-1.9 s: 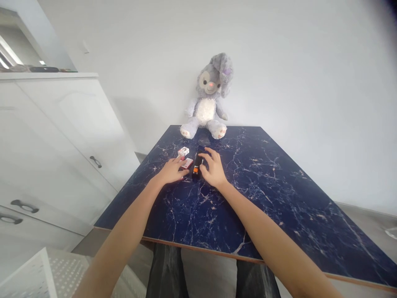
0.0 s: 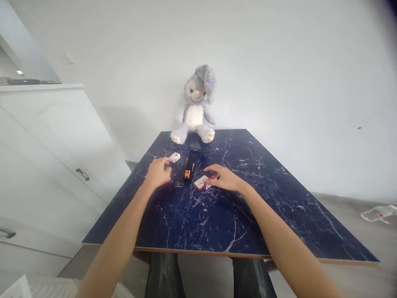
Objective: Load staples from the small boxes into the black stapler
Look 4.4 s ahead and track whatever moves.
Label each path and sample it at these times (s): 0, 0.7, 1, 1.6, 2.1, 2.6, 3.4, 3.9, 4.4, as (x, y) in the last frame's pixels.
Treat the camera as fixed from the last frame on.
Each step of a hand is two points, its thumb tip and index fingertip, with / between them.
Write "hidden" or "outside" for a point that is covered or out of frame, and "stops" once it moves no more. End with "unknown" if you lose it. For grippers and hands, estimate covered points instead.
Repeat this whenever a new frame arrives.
black stapler with orange tab: (189, 167) (190, 168) (190, 167) (190, 166) (195, 163) (208, 181) stops
small white patterned box: (175, 157) (175, 157) (175, 157) (175, 157) (189, 158) (202, 171) (206, 168) stops
red and white staple box: (166, 181) hidden hidden hidden hidden (186, 183) (187, 184) (184, 168) (205, 170)
red and white staple box: (201, 182) (198, 175) (197, 174) (196, 177) (200, 198) stops
red and white staple box: (210, 181) (207, 178) (206, 179) (207, 180) (206, 181) (220, 195) stops
left hand: (171, 169)/(175, 164) (192, 179)/(192, 166) (190, 178)/(193, 169) (187, 175)/(184, 165) (192, 169)/(192, 165) (195, 184)/(199, 174) (189, 183)/(191, 172) (186, 173)/(188, 163) (197, 170)/(204, 165)
right hand: (209, 180)/(205, 172) (207, 183)/(199, 172) (205, 184)/(201, 177) (204, 184)/(199, 174) (198, 189)/(195, 170) (221, 183)/(215, 179) (222, 187)/(222, 184) (232, 167)/(227, 161) (214, 177)/(213, 163)

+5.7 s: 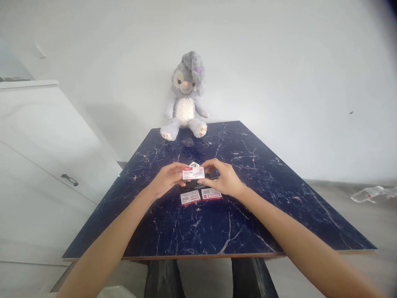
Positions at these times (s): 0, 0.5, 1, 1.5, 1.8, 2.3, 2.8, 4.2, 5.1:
red and white staple box: (194, 173) (186, 171) (190, 170) (190, 171) (190, 171) (190, 172) (189, 169) (188, 176) (196, 162)
left hand: (185, 175)/(188, 169) (179, 166)/(185, 163) (186, 175)/(191, 166) (186, 174)/(190, 169) (185, 173)/(189, 169) (184, 172)/(190, 169) (183, 171)/(188, 167) (184, 180)/(189, 173) (198, 172)/(193, 152)
right hand: (200, 183)/(203, 168) (202, 185)/(197, 176) (203, 174)/(199, 169) (202, 176)/(198, 171) (201, 176)/(196, 171) (200, 179)/(196, 176) (201, 174)/(195, 167) (203, 179)/(201, 180) (211, 157)/(201, 162)

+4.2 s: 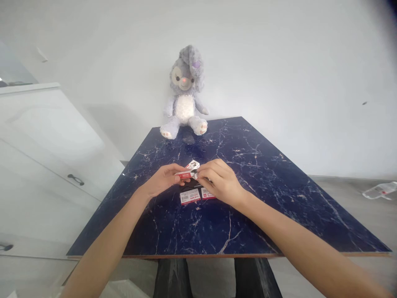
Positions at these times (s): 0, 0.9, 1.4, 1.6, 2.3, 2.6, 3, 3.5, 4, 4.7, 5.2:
red and white staple box: (185, 175) (193, 161) (195, 161) (198, 163) (192, 162) (194, 162) (197, 163) (197, 163) (197, 166) (197, 164) (183, 158)
left hand: (181, 179)/(187, 172) (194, 171)/(189, 151) (187, 161)/(187, 150) (187, 163)/(188, 157) (182, 159)/(183, 158) (186, 161)/(185, 160) (193, 167)/(191, 162) (195, 170)/(190, 163) (195, 172)/(191, 165) (199, 173)/(196, 163) (183, 161)/(182, 155)
right hand: (200, 178)/(198, 179) (209, 155)/(199, 160) (205, 162)/(205, 158) (209, 161)/(209, 160) (212, 159)/(209, 159) (215, 156)/(214, 157) (210, 159)/(204, 162) (208, 163)/(202, 159) (207, 163)/(204, 164) (209, 160)/(203, 160) (212, 162)/(208, 154)

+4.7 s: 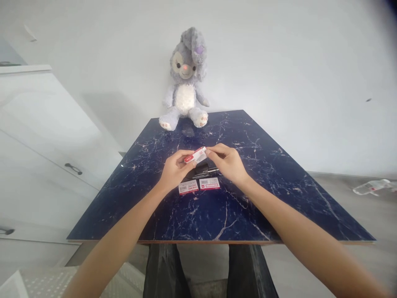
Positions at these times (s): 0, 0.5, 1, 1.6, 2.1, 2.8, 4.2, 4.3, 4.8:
black stapler with orange tab: (200, 171) (200, 171) (200, 171) (199, 170) (193, 166) (193, 167) (197, 171) (195, 173) (195, 173)
red and white staple box: (196, 156) (183, 149) (175, 161) hidden hidden hidden (179, 166) (186, 172) (192, 173)
red and white staple box: (209, 184) (209, 184) (209, 184) (209, 184) (209, 184) (209, 184) (209, 184) (209, 187) (212, 196)
left hand: (197, 164)/(195, 154) (182, 153)/(181, 146) (176, 154)/(177, 154) (190, 172)/(192, 166) (188, 166)/(189, 160) (188, 167)/(190, 160) (181, 175)/(184, 163) (185, 182)/(191, 167) (191, 182)/(197, 164)
right hand: (208, 152)/(203, 151) (211, 154)/(207, 146) (218, 158)/(216, 154) (221, 158)/(218, 159) (210, 166)/(208, 167) (210, 169)/(208, 169) (216, 186)/(215, 178) (219, 195)/(212, 184) (225, 204)/(208, 190)

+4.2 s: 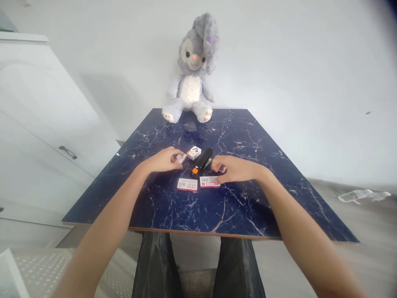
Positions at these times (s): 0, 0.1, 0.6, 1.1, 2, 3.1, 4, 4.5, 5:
red and white staple box: (180, 158) (187, 165) (192, 166) (185, 165) stops
red and white staple box: (187, 185) (187, 185) (187, 185) (185, 187) (183, 144) (183, 146) (195, 169) stops
red and white staple box: (210, 181) (209, 181) (211, 190) (207, 195) (189, 192) (192, 168) (193, 174) (194, 178) (194, 178)
left hand: (181, 167)/(185, 155) (186, 175)/(193, 160) (191, 175)/(199, 158) (186, 196)/(190, 185) (185, 147)/(182, 142) (183, 147)/(184, 139) (196, 184)/(203, 160) (198, 157)/(203, 151) (185, 168)/(194, 150)
right hand: (216, 181)/(216, 173) (219, 189)/(213, 179) (224, 198)/(208, 184) (216, 200)/(206, 200) (193, 202)/(186, 200) (188, 175)/(192, 165) (204, 153)/(204, 149) (210, 144)/(205, 150) (211, 144)/(204, 151)

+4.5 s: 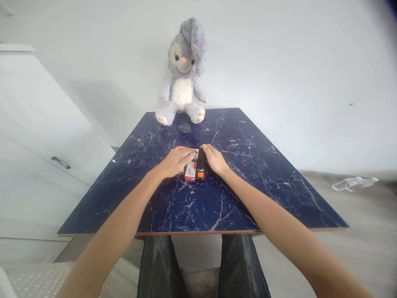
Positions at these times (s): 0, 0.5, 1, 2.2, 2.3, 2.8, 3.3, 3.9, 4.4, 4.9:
black stapler with orange tab: (201, 166) (201, 165) (201, 164) (219, 159) (235, 155) (273, 152) (268, 154) stops
small white patterned box: (195, 154) (193, 157) (194, 158) (210, 152) (223, 148) (249, 146) stops
red and white staple box: (185, 169) (180, 166) (190, 169) (208, 164) (223, 161) (256, 157) stops
left hand: (193, 158)/(198, 152) (181, 170)/(189, 151) (191, 182)/(199, 155) (209, 178)/(214, 145) (224, 176)/(228, 143) (250, 164)/(243, 139) (206, 152)/(205, 148) (197, 150)/(198, 149) (198, 152)/(200, 151) (201, 154)/(196, 160)
right hand: (204, 145)/(199, 151) (205, 145)/(199, 152) (205, 145)/(199, 150) (219, 164)/(218, 149) (235, 160)/(234, 147) (290, 149)/(280, 145) (243, 164)/(241, 154) (205, 147)/(208, 134) (204, 155)/(200, 147) (205, 157)/(201, 157)

